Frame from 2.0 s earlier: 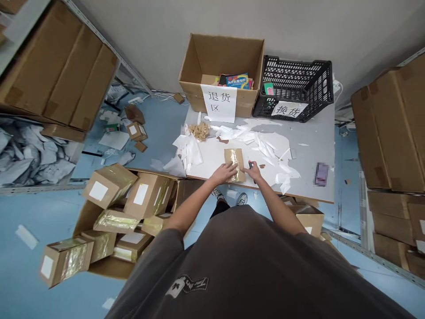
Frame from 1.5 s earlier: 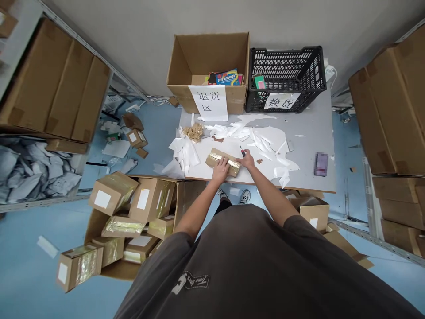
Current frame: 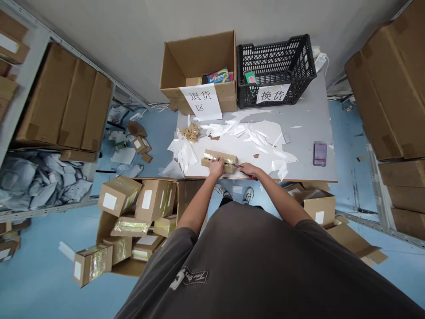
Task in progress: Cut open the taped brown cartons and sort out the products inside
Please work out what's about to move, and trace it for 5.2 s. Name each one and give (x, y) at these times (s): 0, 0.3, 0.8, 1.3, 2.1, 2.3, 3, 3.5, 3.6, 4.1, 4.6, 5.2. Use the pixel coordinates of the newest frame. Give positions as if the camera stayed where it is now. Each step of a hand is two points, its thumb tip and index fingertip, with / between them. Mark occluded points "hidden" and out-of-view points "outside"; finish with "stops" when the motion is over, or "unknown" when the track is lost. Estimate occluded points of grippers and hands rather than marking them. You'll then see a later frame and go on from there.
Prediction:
red and black utility knife: (244, 169) (244, 171) (243, 174) (241, 180) (243, 169) (238, 166) (280, 162) (237, 164) (237, 162) (241, 164) (229, 143) (225, 159)
left hand: (224, 172)/(225, 162) (224, 172)/(225, 160) (224, 172)/(226, 162) (224, 169)/(227, 165) (227, 160)/(229, 150) (227, 158)/(228, 152) (227, 158)/(228, 155) (227, 157)/(227, 154) (226, 158)/(227, 155) (226, 158)/(225, 154) (213, 161)/(211, 156) (202, 160)/(204, 157)
right hand: (236, 169)/(240, 171) (234, 170)/(240, 171) (232, 169)/(239, 173) (232, 172)/(237, 177) (243, 168)/(241, 170) (239, 169)/(239, 166) (273, 163)/(278, 162) (234, 167)/(238, 164) (243, 163)/(247, 162) (236, 163)/(242, 164) (222, 149)/(230, 145) (216, 163)/(226, 158)

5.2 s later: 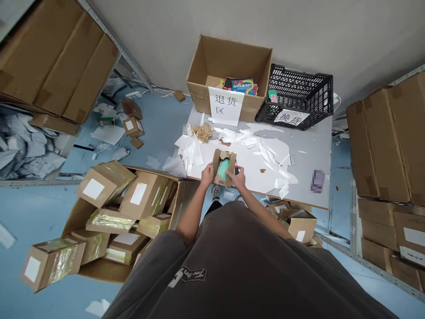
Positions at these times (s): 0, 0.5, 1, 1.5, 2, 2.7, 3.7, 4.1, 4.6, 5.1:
small taped brown carton: (224, 167) (226, 168) (226, 166) (222, 167) (228, 163) stops
red and black utility knife: (236, 170) (237, 174) (237, 175) (238, 176) (244, 178) (243, 180) (230, 153) (229, 153) (230, 154) (232, 164)
left hand: (212, 165)/(214, 162) (228, 173)/(221, 163) (233, 180)/(223, 165) (225, 178)/(215, 163) (220, 169)/(221, 165) (222, 170)/(220, 166) (233, 172)/(223, 152) (229, 171)/(223, 153) (229, 172)/(223, 153) (226, 172)/(222, 153)

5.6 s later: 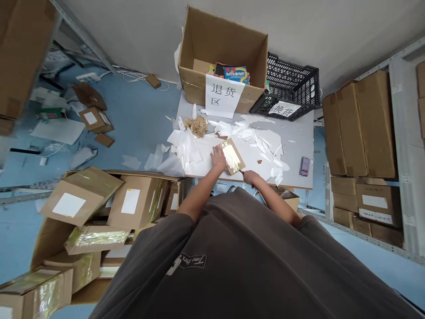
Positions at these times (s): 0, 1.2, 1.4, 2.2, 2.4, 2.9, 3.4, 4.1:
small taped brown carton: (230, 156) (227, 164) stops
red and black utility knife: (246, 176) (249, 159) (252, 164) (248, 162) (247, 162) (247, 163) (244, 162) (252, 166)
left hand: (228, 167)/(222, 148) (233, 171)/(234, 162) (233, 172)/(234, 161) (233, 175)/(234, 161) stops
right hand: (241, 179)/(244, 180) (242, 153)/(243, 155) (247, 161)/(246, 164) (246, 162)/(246, 165) (246, 162)/(247, 165) (246, 163)/(246, 166) (246, 163)/(244, 164) (247, 166)/(249, 169)

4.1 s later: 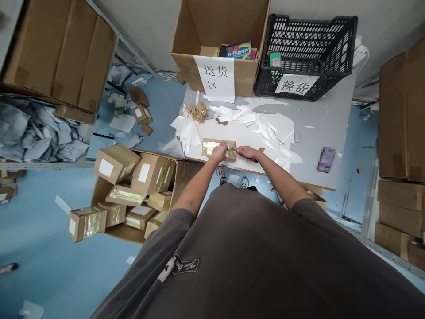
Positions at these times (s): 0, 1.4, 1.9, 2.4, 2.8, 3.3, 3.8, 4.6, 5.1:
red and black utility knife: (242, 153) (245, 158) (242, 157) (239, 157) (238, 157) (240, 162) (244, 159) (240, 151) (244, 154)
left hand: (222, 162)/(228, 150) (223, 163)/(230, 150) (229, 164)/(231, 155) (230, 165)/(232, 157) (231, 164)/(232, 157) (230, 166)/(231, 158) (231, 159)/(233, 151) stops
right hand: (237, 152)/(240, 156) (241, 157)/(243, 161) (241, 156)/(243, 162) (237, 156)/(242, 160) (236, 158)/(240, 161) (241, 161)/(241, 167) (241, 155)/(242, 162) (236, 151)/(243, 153) (240, 152)/(246, 157)

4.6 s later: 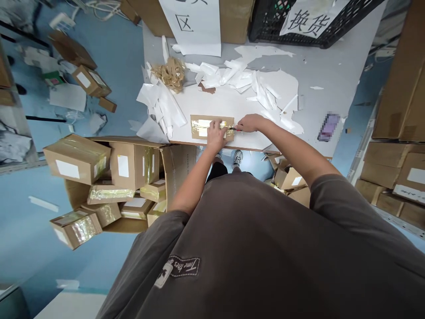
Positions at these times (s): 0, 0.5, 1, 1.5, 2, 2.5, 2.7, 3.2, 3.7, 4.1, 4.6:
red and black utility knife: (236, 128) (241, 131) (238, 139) (249, 135) (239, 134) (250, 131) (255, 130) (232, 101) (242, 130) (239, 114) (245, 134)
left hand: (226, 139)/(228, 130) (227, 141)/(228, 131) (224, 142)/(227, 131) (224, 133)/(224, 114) (224, 129)/(221, 118) (222, 129)/(222, 122) (223, 127)/(222, 120) (219, 132)/(213, 124) (217, 145)/(227, 135) (224, 142)/(227, 132) (230, 144)/(226, 132)
right hand: (232, 129)/(240, 130) (236, 130)/(243, 135) (236, 138)/(241, 143) (252, 131)/(249, 138) (240, 136)/(242, 134) unknown

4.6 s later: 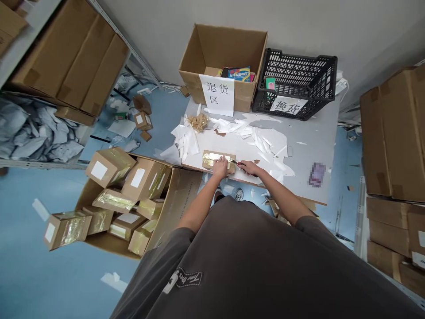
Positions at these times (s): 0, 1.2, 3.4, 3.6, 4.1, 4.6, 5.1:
small taped brown carton: (219, 161) (219, 162) (219, 164) (218, 165) (216, 161) (210, 158) (210, 158)
red and black utility knife: (243, 167) (245, 172) (261, 167) stops
left hand: (230, 172)/(228, 162) (230, 174)/(228, 165) (227, 163)/(225, 156) (227, 164)/(225, 156) (218, 161)/(218, 155) (197, 155)/(199, 147) (203, 173)/(207, 166)
right hand: (238, 165)/(241, 168) (235, 170)/(242, 172) (267, 162)/(263, 166) (269, 163)/(268, 163) (227, 161)/(233, 158) (220, 148)/(227, 146) (222, 160)/(230, 152)

